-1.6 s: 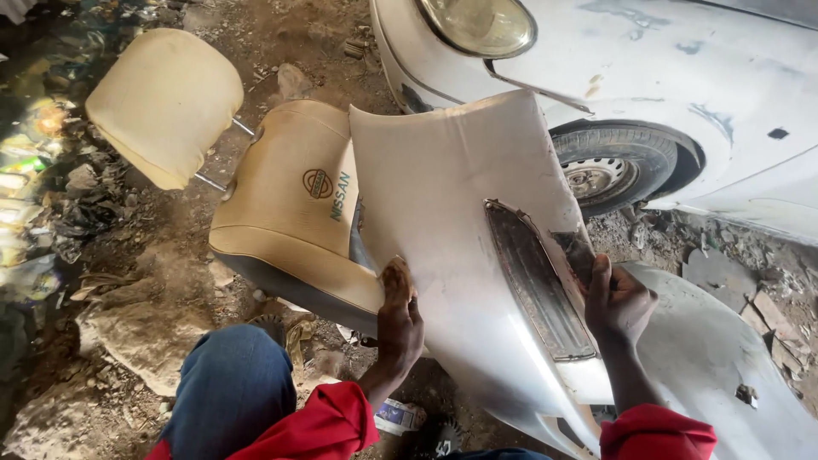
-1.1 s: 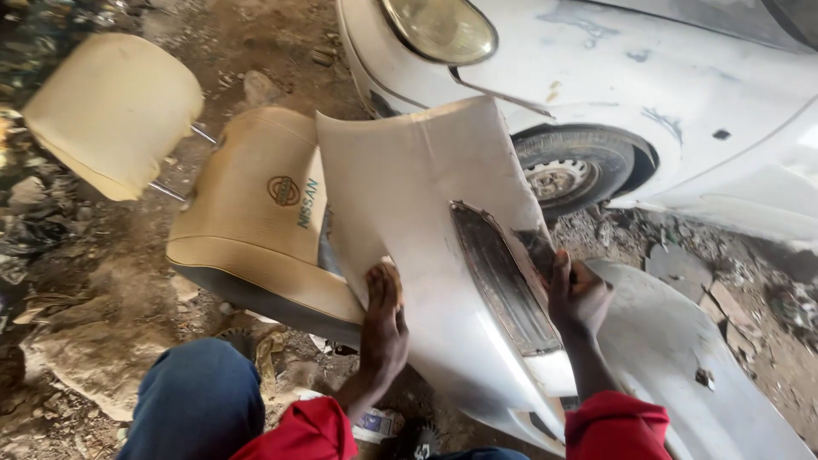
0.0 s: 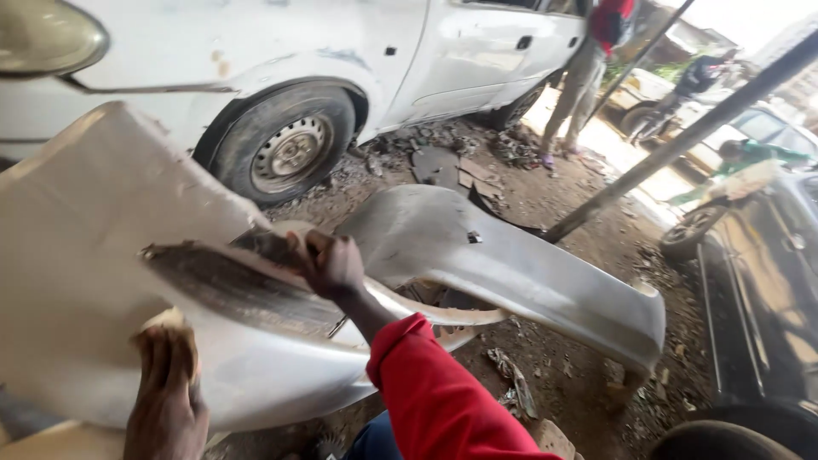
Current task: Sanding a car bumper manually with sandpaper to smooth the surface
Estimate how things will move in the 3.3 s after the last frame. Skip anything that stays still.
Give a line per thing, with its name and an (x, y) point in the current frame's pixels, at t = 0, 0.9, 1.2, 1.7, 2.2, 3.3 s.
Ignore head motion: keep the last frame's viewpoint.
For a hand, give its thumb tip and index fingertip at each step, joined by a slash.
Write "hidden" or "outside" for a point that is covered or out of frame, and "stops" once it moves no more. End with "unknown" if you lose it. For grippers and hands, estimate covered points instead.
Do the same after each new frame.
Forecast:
folded tan sandpaper: (169, 332) (173, 334) (162, 319) (187, 317) (200, 324) (197, 344)
silver bumper with black insert: (236, 332) (268, 320) (264, 324) (272, 337) (275, 334) (277, 331)
left hand: (189, 385)/(184, 331) (195, 390)/(184, 338) (181, 378)/(175, 320) (197, 380)/(201, 319) (195, 376)/(209, 320) (186, 402)/(197, 339)
right hand: (293, 237)/(317, 261) (296, 237)/(319, 264) (295, 238)/(315, 260) (291, 235)/(313, 262) (293, 235)/(317, 264) (287, 237)/(299, 250)

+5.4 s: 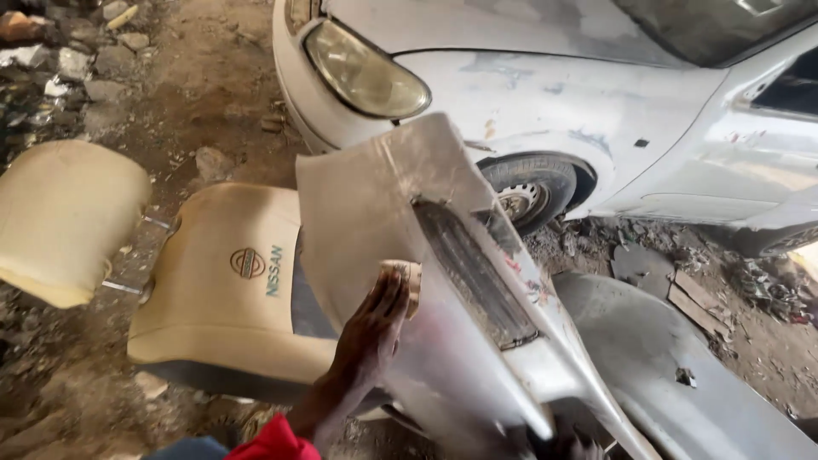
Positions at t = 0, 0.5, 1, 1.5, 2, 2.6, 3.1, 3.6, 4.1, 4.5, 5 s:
folded tan sandpaper: (401, 281) (405, 288) (410, 275) (415, 283) (422, 280) (416, 280) (409, 285) (420, 289) (418, 316) (430, 315) (426, 310)
silver bumper with black insert: hidden hidden (475, 301) (469, 306) (465, 305) (477, 309) (462, 313) (459, 310) (463, 329) (465, 320) (467, 321)
left hand: (385, 324)/(408, 279) (400, 331)/(408, 288) (403, 317)/(417, 282) (403, 321)/(428, 282) (414, 317)/(434, 283) (394, 299)/(405, 275) (355, 292)/(354, 327) (357, 294)/(341, 339) (383, 333)/(379, 371) (378, 313)/(363, 353) (383, 310)/(357, 354)

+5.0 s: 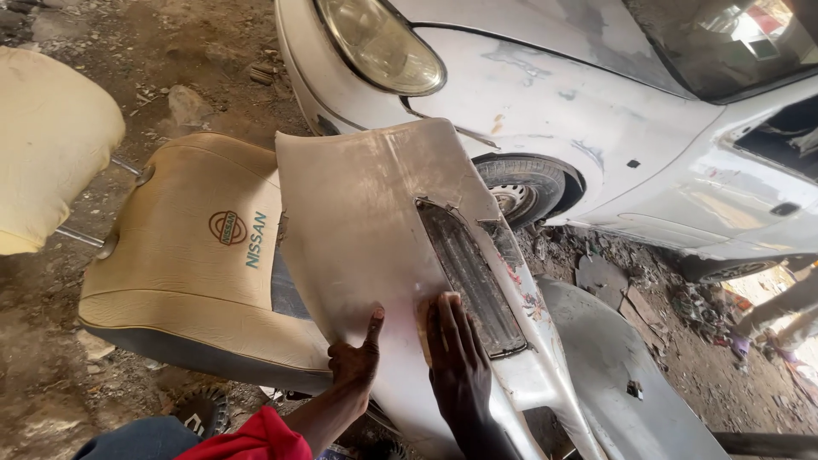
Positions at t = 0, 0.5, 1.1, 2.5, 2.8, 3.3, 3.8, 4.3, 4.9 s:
folded tan sandpaper: (435, 319) (428, 312) (420, 268) (444, 310) (428, 243) (426, 238) (429, 241) (434, 249) (426, 242)
silver bumper with black insert: (463, 330) (462, 326) (458, 315) (464, 313) stops
left hand: (380, 309)/(342, 349) (382, 305)/(352, 344) (395, 314)/(363, 343) (422, 381)/(437, 345) (426, 381)/(443, 342) (430, 379)/(444, 341) (430, 388)/(447, 345) (436, 389)/(449, 348) (438, 402)/(449, 356)
right hand: (442, 320)/(426, 285) (454, 339)/(424, 293) (440, 292)/(416, 260) (456, 328)/(435, 303) (438, 264)/(424, 244) (445, 268)/(420, 236) (441, 265)/(421, 238) (432, 267)/(420, 250) (436, 267)/(423, 244)

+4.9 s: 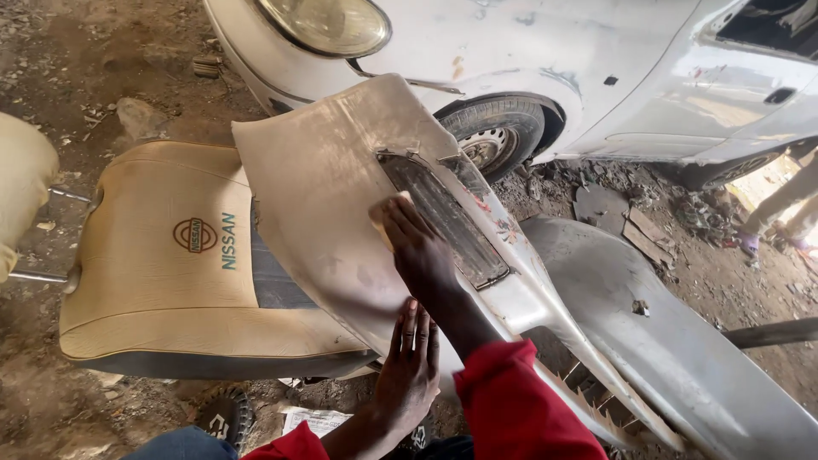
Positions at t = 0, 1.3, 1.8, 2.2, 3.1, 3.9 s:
folded tan sandpaper: (389, 212) (398, 216) (389, 201) (418, 242) (381, 195) (380, 239)
left hand: (432, 366)/(434, 321) (429, 361)/(434, 317) (430, 362)/(435, 316) (431, 359)/(433, 315) (436, 360)/(435, 316) (400, 302)/(400, 286)
right hand: (404, 235)/(385, 216) (418, 240)/(390, 215) (400, 223)/(384, 202) (430, 261)/(401, 240) (388, 220)/(374, 198) (388, 261)/(378, 221)

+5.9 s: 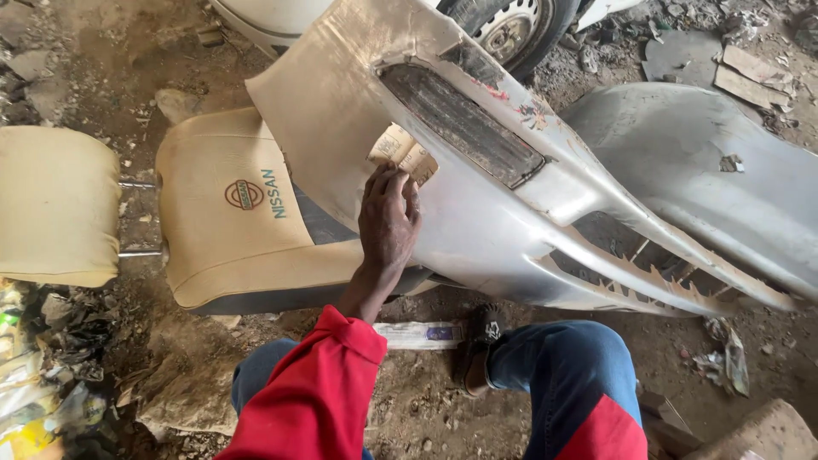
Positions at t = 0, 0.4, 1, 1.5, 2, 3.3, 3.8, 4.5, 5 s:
folded tan sandpaper: (403, 155) (403, 155) (399, 157) (399, 156) (404, 160) (397, 177) (375, 168) (405, 169) (373, 147)
silver bumper with black insert: (479, 189) (479, 189) (479, 189) (479, 189) (480, 195) (480, 182) (481, 182) (481, 180) (481, 171)
left hand: (412, 184)/(406, 176) (411, 185)/(406, 177) (411, 186)/(406, 177) (414, 185)/(402, 168) (440, 186)/(401, 155) (399, 216)/(397, 169) (373, 182)/(372, 172) (414, 203)/(415, 163) (400, 171)/(384, 154)

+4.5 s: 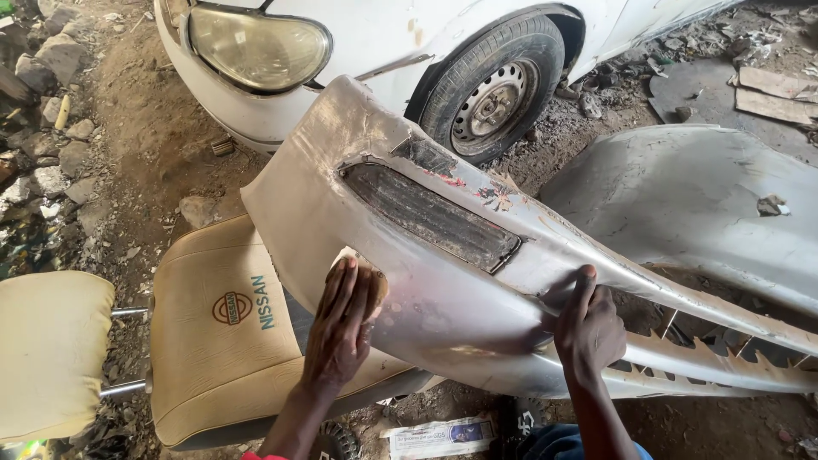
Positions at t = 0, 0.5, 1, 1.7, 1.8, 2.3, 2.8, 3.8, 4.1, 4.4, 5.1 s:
folded tan sandpaper: (360, 281) (335, 255) (336, 253) (345, 265) (345, 265) (329, 250) (341, 255) (347, 271) (334, 258) (332, 245) (359, 264)
left hand: (372, 318)/(371, 272) (366, 276)/(349, 259) (359, 277)/(350, 243) (360, 288)/(352, 252) (355, 292)/(351, 255) (352, 277)/(337, 244) (361, 284)/(345, 250) (361, 297)/(351, 257) (355, 279)/(344, 250) (355, 269)/(345, 237) (371, 304)/(359, 251)
right hand: (594, 271)/(575, 309) (587, 255)/(578, 297) (585, 255)/(576, 299) (587, 257)/(574, 301) (589, 258)/(572, 300) (587, 257)/(572, 298) stops

